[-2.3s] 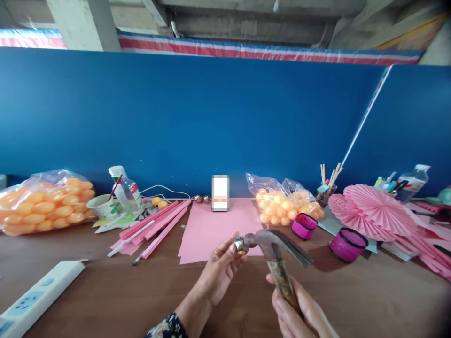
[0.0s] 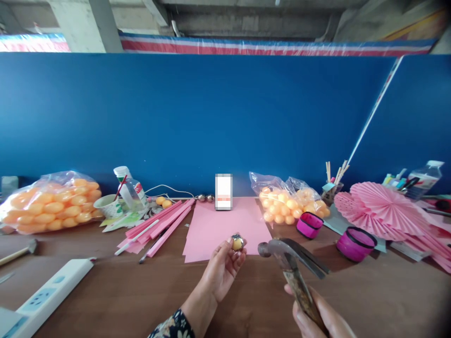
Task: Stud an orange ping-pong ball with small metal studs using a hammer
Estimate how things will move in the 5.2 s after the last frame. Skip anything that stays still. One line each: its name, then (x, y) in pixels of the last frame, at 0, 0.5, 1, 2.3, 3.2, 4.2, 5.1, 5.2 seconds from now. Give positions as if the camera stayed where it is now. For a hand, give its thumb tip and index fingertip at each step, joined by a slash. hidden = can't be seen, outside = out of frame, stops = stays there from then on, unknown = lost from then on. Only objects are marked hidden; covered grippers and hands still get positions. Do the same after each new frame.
orange ping-pong ball with metal studs: (237, 243) (234, 245) (231, 244) (228, 247) (220, 247) (218, 231) (231, 240) (230, 240)
claw hammer with wooden handle: hidden hidden (322, 299) (324, 272) (332, 271) stops
small metal stud: hidden hidden hidden hidden hidden (227, 247) (241, 241) (242, 239)
left hand: (233, 242)/(238, 236) (230, 240)/(236, 237) (228, 240)/(233, 236) (227, 241)/(232, 240) (216, 235)/(227, 243) (214, 228)/(216, 224) (229, 236)/(229, 232) (228, 236)/(228, 231)

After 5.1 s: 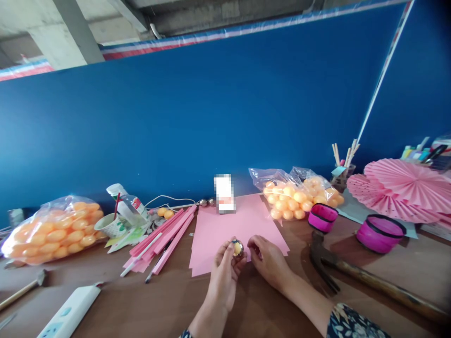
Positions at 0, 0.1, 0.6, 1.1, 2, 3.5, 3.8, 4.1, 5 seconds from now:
left hand: (233, 245)/(233, 238) (232, 245)/(232, 238) (234, 245)/(232, 235) (236, 245)/(233, 237) (241, 249)/(237, 237) stops

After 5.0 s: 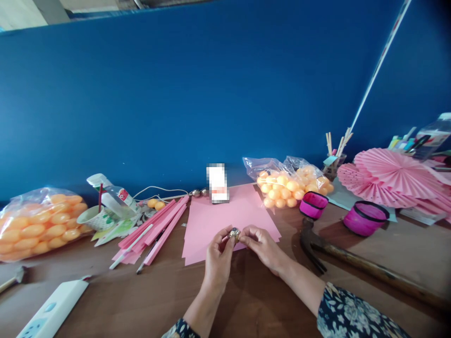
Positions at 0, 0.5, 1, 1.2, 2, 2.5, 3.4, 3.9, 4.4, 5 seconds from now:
right hand: (242, 236)/(242, 241) (242, 237)/(240, 241) (247, 230)/(243, 234) (246, 235)/(243, 236) (248, 235)/(246, 235) (251, 231)/(246, 234) (245, 233)/(244, 236) stops

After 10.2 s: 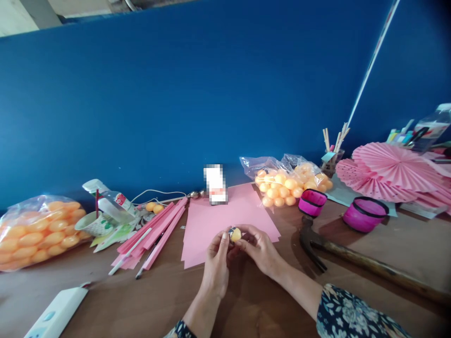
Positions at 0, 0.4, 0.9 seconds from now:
orange ping-pong ball with metal studs: (235, 235) (228, 234) (218, 236)
left hand: (227, 236)/(231, 229) (223, 234)/(222, 226) (211, 231)/(219, 223)
right hand: (238, 242)/(235, 229) (237, 244)/(237, 225) (327, 262)/(318, 244)

